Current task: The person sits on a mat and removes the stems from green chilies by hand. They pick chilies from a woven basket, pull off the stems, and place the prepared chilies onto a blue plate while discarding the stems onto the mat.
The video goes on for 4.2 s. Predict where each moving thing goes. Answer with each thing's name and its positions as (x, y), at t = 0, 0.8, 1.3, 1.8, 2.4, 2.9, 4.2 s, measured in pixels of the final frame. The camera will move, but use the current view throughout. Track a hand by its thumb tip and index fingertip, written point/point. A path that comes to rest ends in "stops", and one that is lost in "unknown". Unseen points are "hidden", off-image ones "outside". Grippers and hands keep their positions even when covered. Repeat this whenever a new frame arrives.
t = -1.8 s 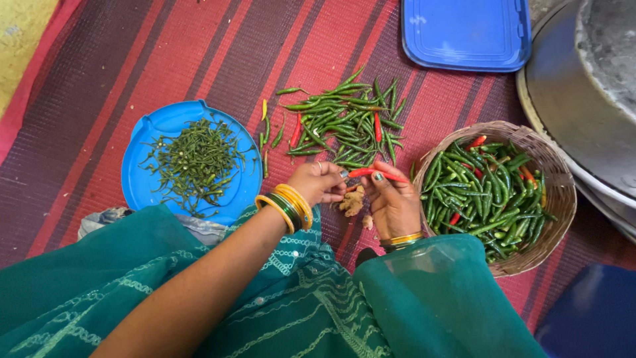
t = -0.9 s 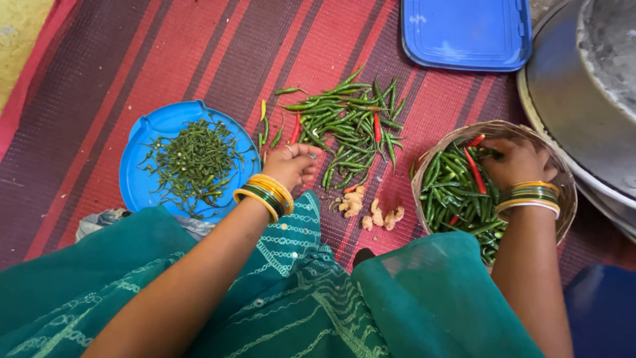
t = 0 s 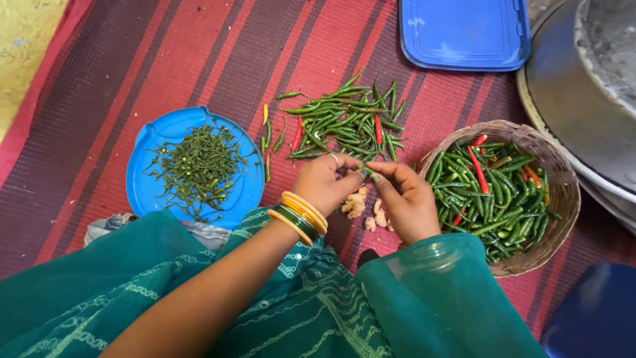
curved red chili: (378, 129) (378, 129) (378, 129) (378, 129) (384, 143) (370, 168) (362, 179)
left hand: (361, 175)/(362, 169) (350, 176)/(352, 178) (350, 175)/(355, 171) (317, 160)/(318, 154) (328, 183)/(319, 161) (344, 182)/(347, 175) (339, 176)/(346, 182)
right hand: (377, 179)/(371, 167) (373, 185)/(367, 174) (379, 184)/(370, 178) (497, 176)/(507, 164) (381, 155)/(383, 149) (364, 179)/(362, 167) (368, 184)/(363, 177)

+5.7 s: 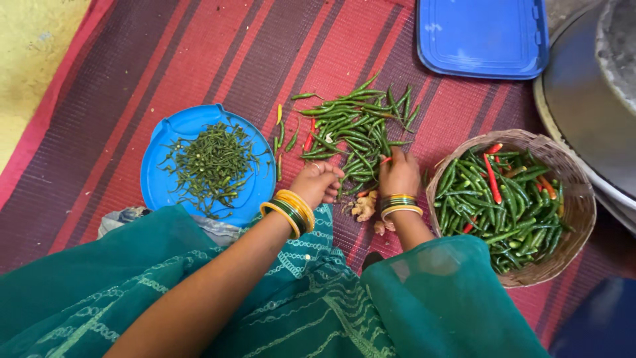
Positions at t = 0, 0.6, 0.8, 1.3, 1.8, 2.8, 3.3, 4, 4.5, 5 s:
curved red chili: (387, 161) (375, 186) (376, 186) (388, 177) (392, 181) (404, 187) (411, 190) (406, 189) (501, 202) (460, 228)
dark green chilies: hidden (376, 163) (374, 165) (382, 167) (383, 169) (384, 174) (391, 177) (393, 178) hidden hidden
left hand: (334, 174)/(340, 176) (351, 172)/(356, 169) (351, 178)/(353, 171) (355, 177)/(349, 178) (356, 178)/(351, 183) (353, 174)/(361, 180) (355, 179)/(360, 174) (356, 177)/(361, 177) (223, 157)/(222, 153) (248, 145)/(255, 128)
right hand: (386, 159)/(392, 152) (381, 165)/(371, 158) (379, 170)/(370, 162) (371, 174)/(369, 163) (373, 175)/(371, 163) (379, 179)/(377, 165) (384, 179)/(384, 165) (393, 176)/(382, 166) (515, 178)/(547, 156) (385, 172)/(387, 151)

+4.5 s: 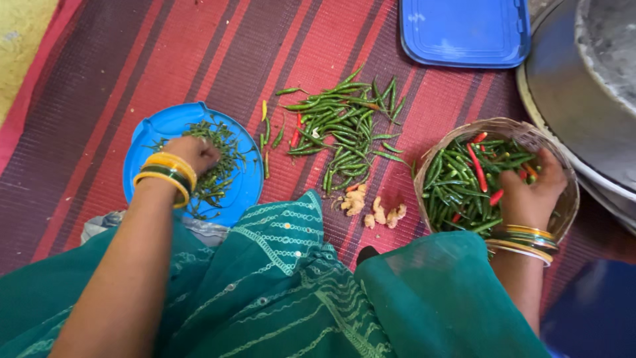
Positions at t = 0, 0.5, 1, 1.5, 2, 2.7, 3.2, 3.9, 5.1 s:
curved red chili: (497, 197) (456, 223) stops
small green chili: hidden hidden hidden hidden hidden (364, 167) (368, 171) (358, 184) hidden
left hand: (218, 159)/(217, 155) (242, 147)/(249, 129) (336, 177)/(341, 161) (303, 166)/(298, 157) (304, 172)/(299, 149) (344, 176)/(343, 170) (346, 176)/(346, 172) (338, 162)/(345, 163) (338, 148)/(346, 143)
right hand: (510, 172)/(541, 149) (381, 170)/(383, 149) (375, 168)/(376, 161) (380, 166)/(381, 158) (358, 168)/(358, 160) (377, 168)/(375, 155) (380, 172)/(377, 160) (368, 179)/(356, 168) (341, 166)/(340, 151)

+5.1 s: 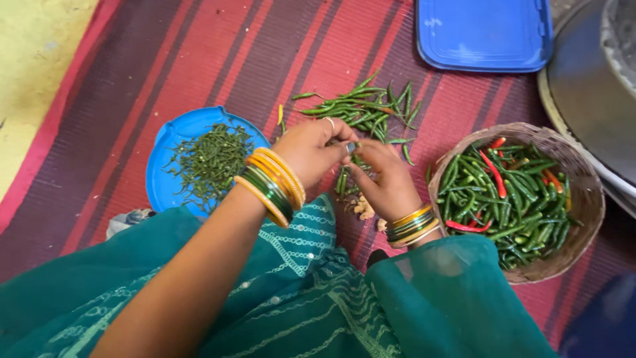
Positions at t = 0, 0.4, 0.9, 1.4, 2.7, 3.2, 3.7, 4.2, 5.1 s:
small green chili piece: (356, 146) (292, 90) (307, 80) (346, 191) (354, 129) (373, 161) (376, 167) (373, 171) (380, 174)
left hand: (347, 148)/(355, 143) (283, 98)/(292, 90) (293, 88)/(306, 79) (331, 189)/(337, 189) (346, 134)/(348, 128) (363, 158)/(369, 159) (368, 166)/(372, 162) (365, 167)/(369, 162) (368, 177)/(368, 171)
right hand: (350, 166)/(349, 151) (386, 161)/(379, 155) (338, 181)/(329, 174) (457, 122)/(444, 115) (373, 182)/(361, 179) (379, 170)/(373, 166) (380, 172)/(374, 166) (379, 177)/(374, 172) (379, 171)/(371, 170)

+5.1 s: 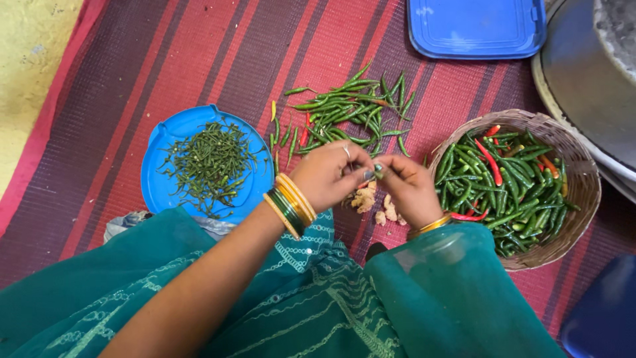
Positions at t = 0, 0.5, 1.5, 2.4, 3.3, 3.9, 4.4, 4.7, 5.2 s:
left hand: (364, 174)/(364, 168) (361, 166)/(362, 160) (363, 169)/(366, 166) (320, 147)/(315, 131) (218, 130)/(171, 106) (333, 187)/(334, 167) (346, 176)/(345, 172) (351, 177)/(353, 177) (345, 192)/(349, 191)
right hand: (376, 167)/(368, 166) (372, 175)/(364, 172) (396, 156)/(371, 151) (381, 172)/(371, 149) (362, 185)/(351, 174) (362, 179)/(359, 169) (355, 180)/(355, 170) (360, 183)/(360, 172) (364, 194)/(360, 188)

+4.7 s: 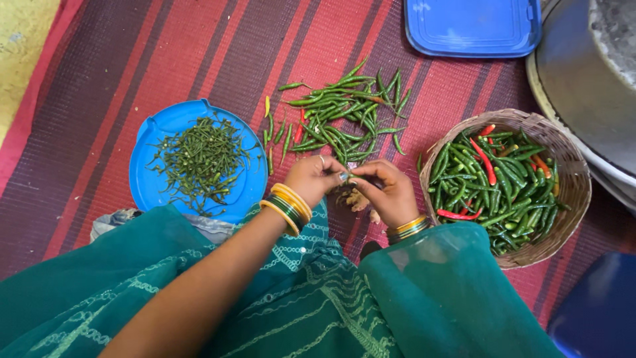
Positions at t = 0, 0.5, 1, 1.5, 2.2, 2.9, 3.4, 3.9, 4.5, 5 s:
handful of green chilies: (349, 178) (351, 187) (343, 184) (351, 178) (363, 170) (359, 202) (362, 181) (365, 160) (367, 167) (365, 171)
left hand: (345, 176)/(348, 176) (340, 190)/(344, 189) (330, 185)/(328, 180) (310, 171)/(309, 173) (342, 185)/(343, 185) (349, 199)/(354, 202) (337, 193)/(346, 198) (345, 179)/(345, 162) (346, 173)/(349, 164) (338, 168)/(341, 164)
right hand: (355, 182)/(355, 171) (358, 193)/(355, 187) (344, 187)/(339, 179) (344, 142)/(349, 135) (363, 175)/(363, 174) (356, 172)/(351, 185) (357, 153)/(355, 141) (375, 161)/(370, 153) (365, 170)/(364, 161) (362, 174)/(362, 162)

